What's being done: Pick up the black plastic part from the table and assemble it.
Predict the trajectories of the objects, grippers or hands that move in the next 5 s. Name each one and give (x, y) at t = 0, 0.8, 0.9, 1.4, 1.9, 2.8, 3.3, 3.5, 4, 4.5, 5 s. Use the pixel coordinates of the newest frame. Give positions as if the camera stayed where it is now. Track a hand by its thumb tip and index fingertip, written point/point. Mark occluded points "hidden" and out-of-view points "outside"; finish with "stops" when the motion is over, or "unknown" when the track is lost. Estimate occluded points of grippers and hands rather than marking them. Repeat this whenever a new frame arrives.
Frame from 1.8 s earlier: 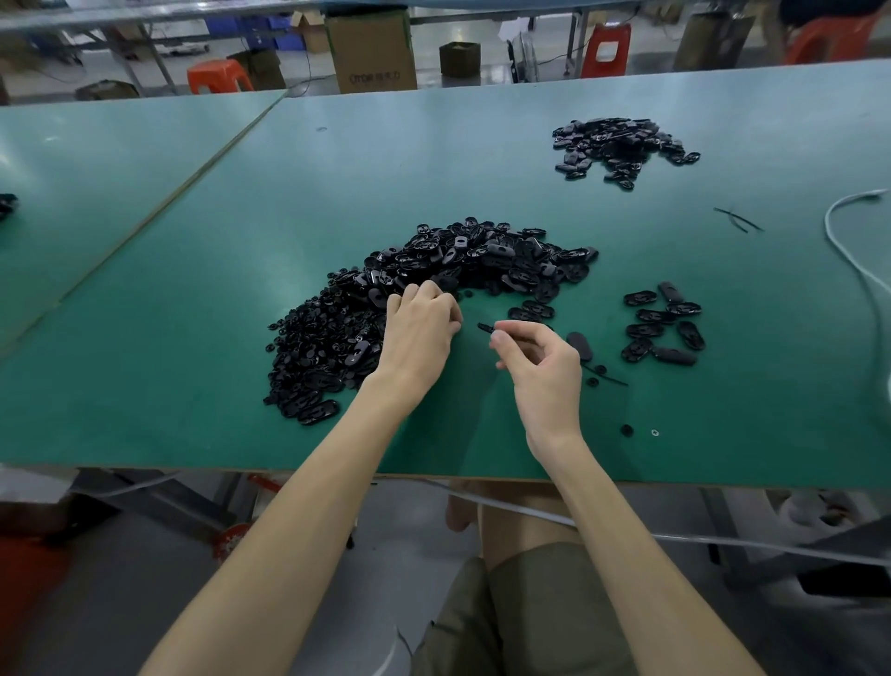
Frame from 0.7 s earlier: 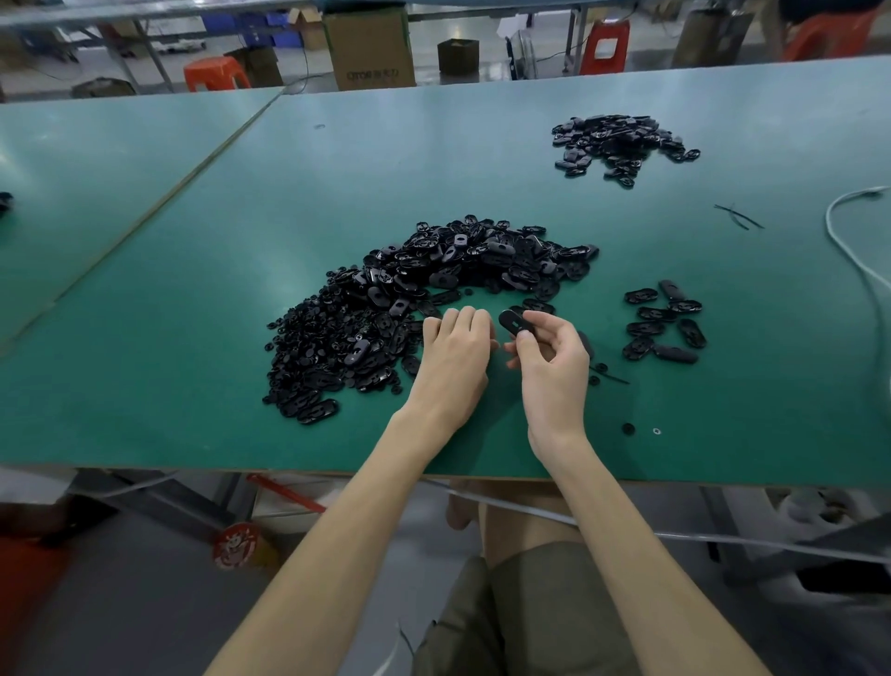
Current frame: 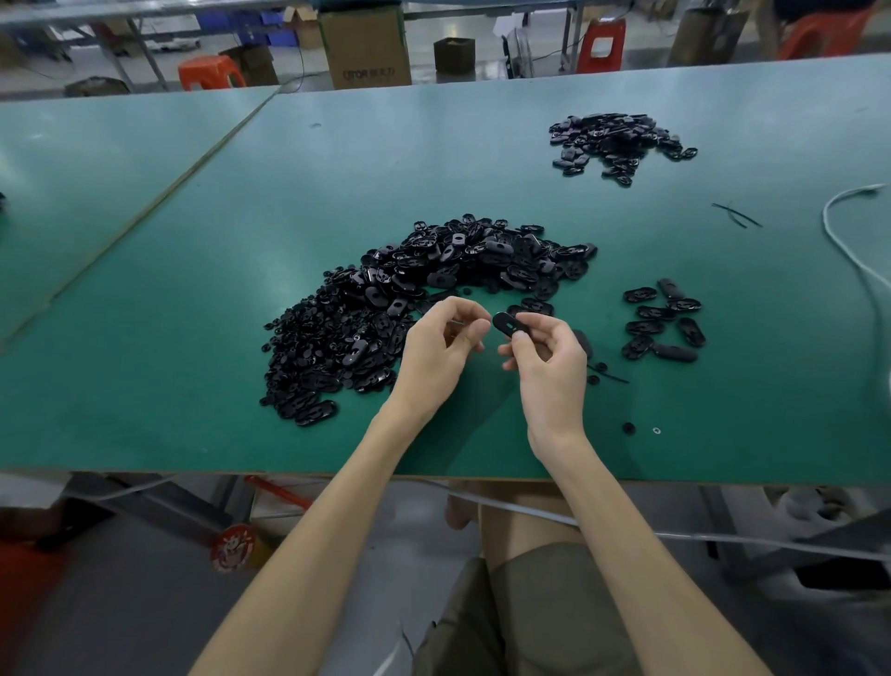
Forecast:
black oval plastic part: (511, 325) (506, 328) (509, 328) (499, 324) (499, 325) (491, 322) (477, 315) (476, 314) (491, 325) stops
left hand: (479, 325)/(483, 321) (485, 329)/(485, 317) (490, 332)/(492, 323) (487, 329)/(487, 316) (488, 332)/(481, 320) (488, 326)/(482, 315) (475, 322)/(484, 289) (478, 322)/(472, 301) (495, 335)/(500, 313) stops
right hand: (522, 335)/(519, 318) (516, 336)/(512, 322) (516, 335)/(513, 320) (507, 338)/(502, 315) (507, 339)/(502, 316) (502, 339)/(497, 317) (493, 338)/(487, 310) (493, 337)/(487, 316) (507, 321)/(503, 324) stops

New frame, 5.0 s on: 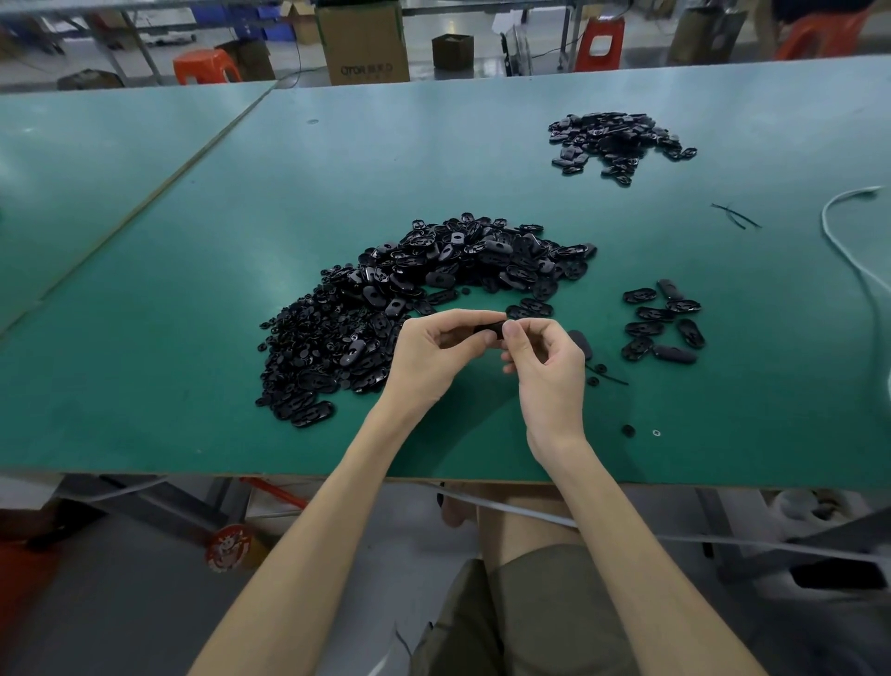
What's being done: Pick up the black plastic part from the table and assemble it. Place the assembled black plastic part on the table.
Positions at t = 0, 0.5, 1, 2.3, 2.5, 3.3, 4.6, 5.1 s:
black oval plastic part: (493, 329) (491, 329) (485, 332) (665, 303) (674, 349) stops
left hand: (491, 339)/(498, 316) (490, 338)/(497, 319) (480, 341)/(495, 324) (632, 302)/(647, 294) (631, 311)/(655, 301) (409, 321)/(408, 316) (424, 335)/(429, 333) (449, 292)/(456, 295)
right hand: (512, 320)/(507, 330) (507, 322)/(505, 332) (500, 328)/(499, 337) (522, 346)/(512, 338) (532, 339)/(517, 331) (512, 332)/(506, 328) (499, 340)/(502, 329) (501, 339)/(505, 327)

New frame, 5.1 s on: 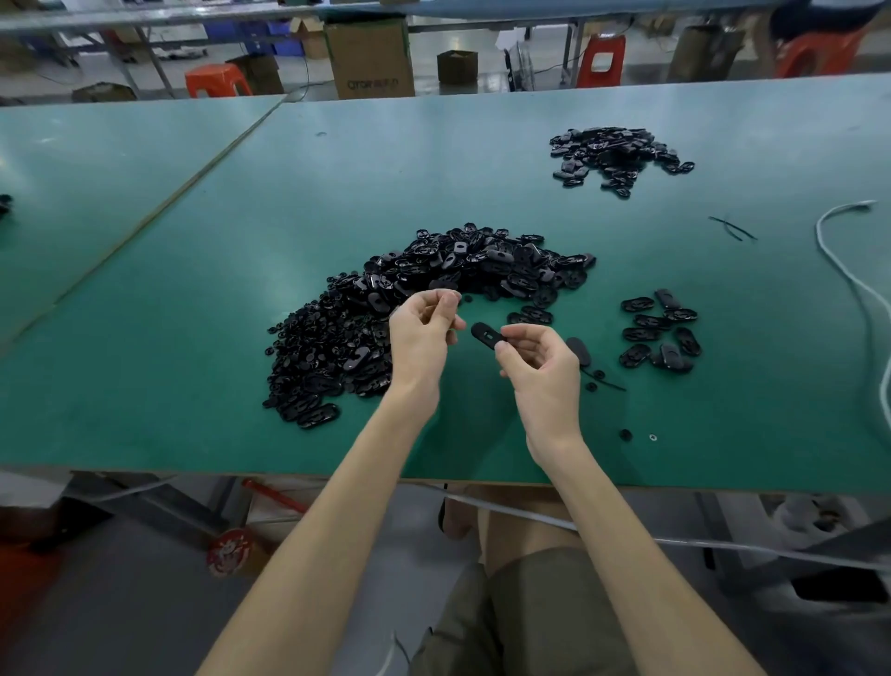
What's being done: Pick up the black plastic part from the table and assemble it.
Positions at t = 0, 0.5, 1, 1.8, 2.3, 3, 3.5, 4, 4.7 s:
black oval plastic part: (489, 336) (497, 334) (504, 330) (512, 327) (529, 325) (523, 329) (525, 332) (523, 330) (520, 325)
left hand: (451, 298)/(458, 302) (476, 309)/(481, 310) (486, 319)/(493, 308) (498, 321)/(506, 318) (513, 326)/(521, 322) (514, 330)/(517, 323) (516, 332)/(519, 327) (519, 333)/(515, 322) (515, 330)/(521, 313)
right hand: (501, 344)/(505, 333) (502, 343)/(510, 333) (512, 340)/(519, 329) (527, 333)/(522, 320) (533, 325)/(540, 318) (531, 321)/(527, 308) stops

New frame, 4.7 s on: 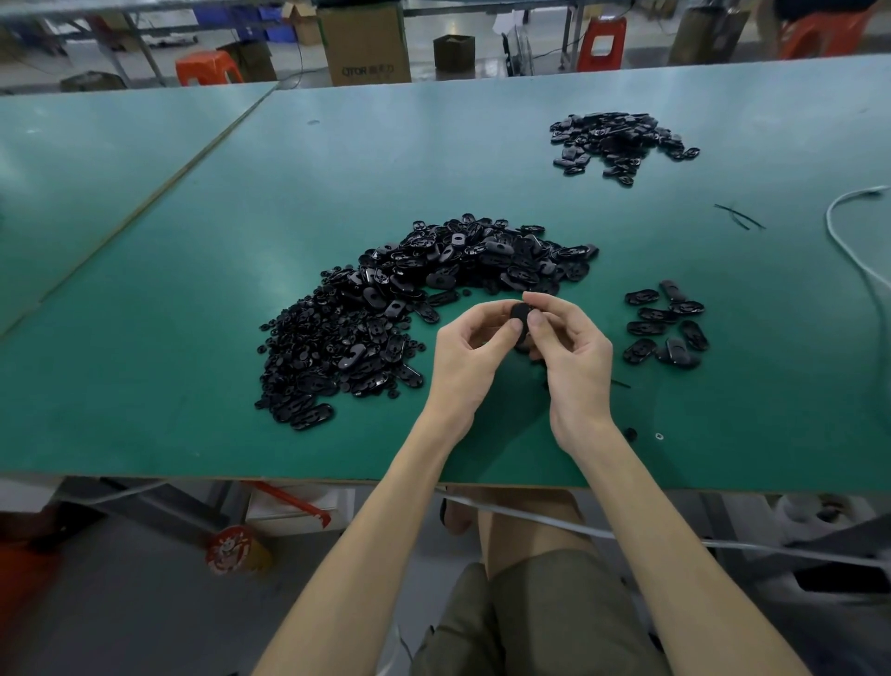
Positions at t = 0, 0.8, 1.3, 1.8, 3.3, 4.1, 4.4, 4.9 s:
left hand: (516, 326)/(522, 308) (514, 327)/(524, 311) (507, 321)/(520, 312) (512, 323)/(524, 305) (520, 328)/(520, 315) (512, 336)/(513, 324) stops
right hand: (531, 317)/(527, 299) (537, 311)/(529, 297) (528, 317)/(525, 302) (526, 320)/(527, 296) (531, 316)/(530, 314) stops

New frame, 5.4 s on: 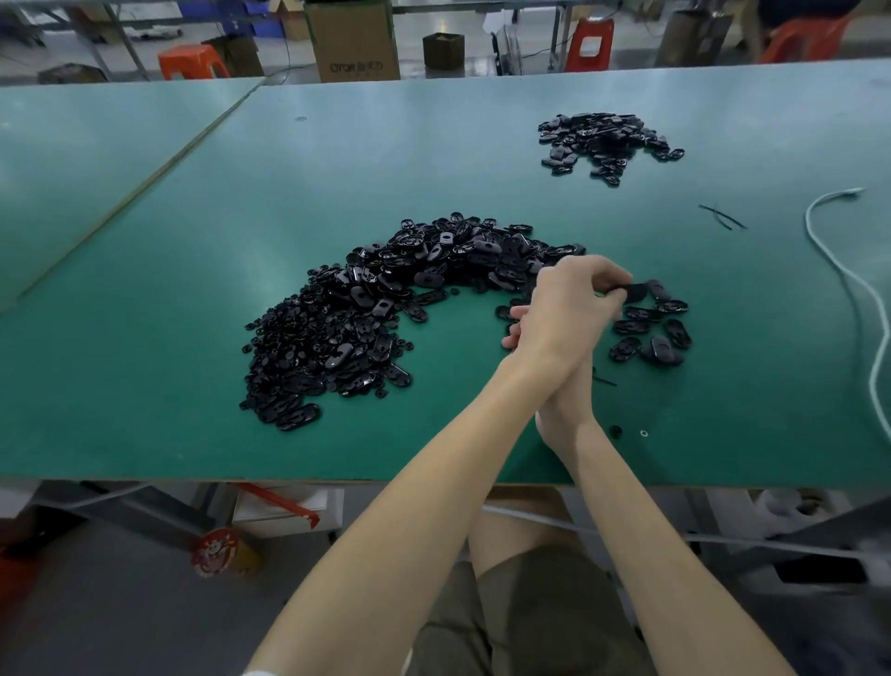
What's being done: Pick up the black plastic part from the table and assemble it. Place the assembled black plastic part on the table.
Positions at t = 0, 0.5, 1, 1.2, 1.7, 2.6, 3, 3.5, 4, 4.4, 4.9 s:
black oval plastic part: (629, 293) (621, 347) stops
black oval plastic part: hidden hidden (521, 327) (522, 326) (516, 314) (511, 318) (510, 319) (540, 310) (522, 314) (507, 311) (496, 307)
left hand: (607, 296)/(622, 281) (571, 298)/(596, 275) (507, 328)/(503, 314) (515, 334)/(513, 321) (492, 318)/(499, 324) (426, 346)/(440, 305) (440, 319)/(457, 298) (523, 354)/(512, 345) (488, 317)/(482, 325) (477, 312)/(473, 312) (482, 315)/(481, 314)
right hand: (547, 323)/(524, 308) (532, 333)/(512, 322) (553, 319)/(546, 309) (553, 315)/(545, 309) (516, 316)/(514, 309) (524, 320)/(514, 314) (522, 320)/(513, 314) (554, 315)/(547, 310) (538, 317)/(532, 311) (524, 317)/(512, 316) (505, 324)/(507, 317)

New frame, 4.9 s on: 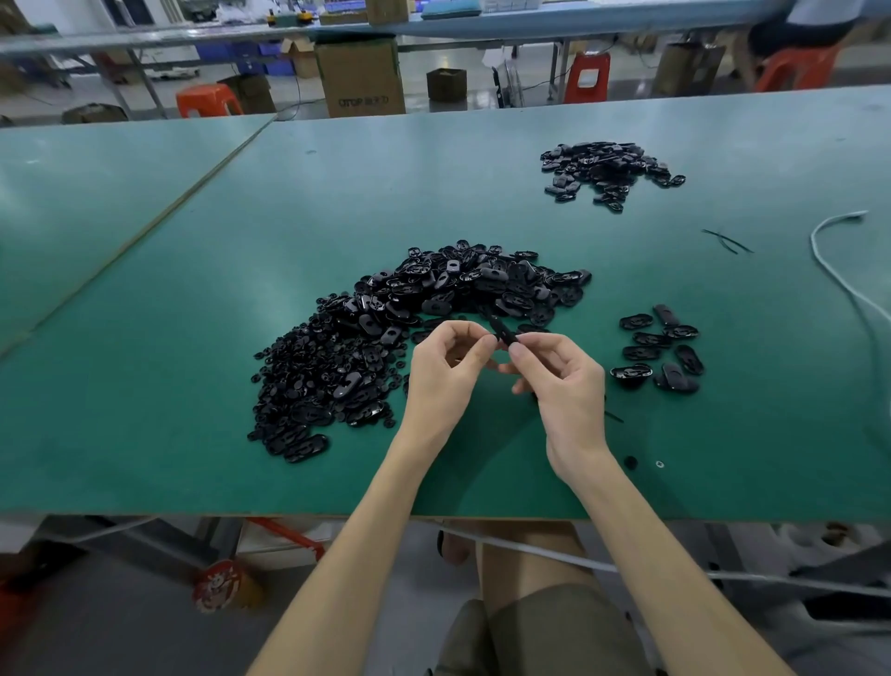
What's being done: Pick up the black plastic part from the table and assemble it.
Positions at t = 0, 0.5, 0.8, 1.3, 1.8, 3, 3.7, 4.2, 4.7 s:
black oval plastic part: (504, 334) (496, 342) (502, 342) (501, 344) (502, 339) (493, 341) (500, 349) (510, 349) (504, 353)
left hand: (491, 343)/(489, 342) (483, 347)/(483, 345) (487, 348)/(488, 349) (488, 348)/(488, 348) (494, 344)/(482, 340) (495, 337)/(492, 330) (494, 353)/(501, 332) (503, 357)/(510, 334) (497, 359)/(511, 341)
right hand: (513, 351)/(516, 344) (501, 348)/(501, 352) (499, 355)/(507, 353) (503, 358)/(506, 351) (502, 350)/(502, 344) (484, 359)/(501, 377) (512, 348)/(507, 350) (526, 342)/(519, 350) (521, 348)/(513, 358)

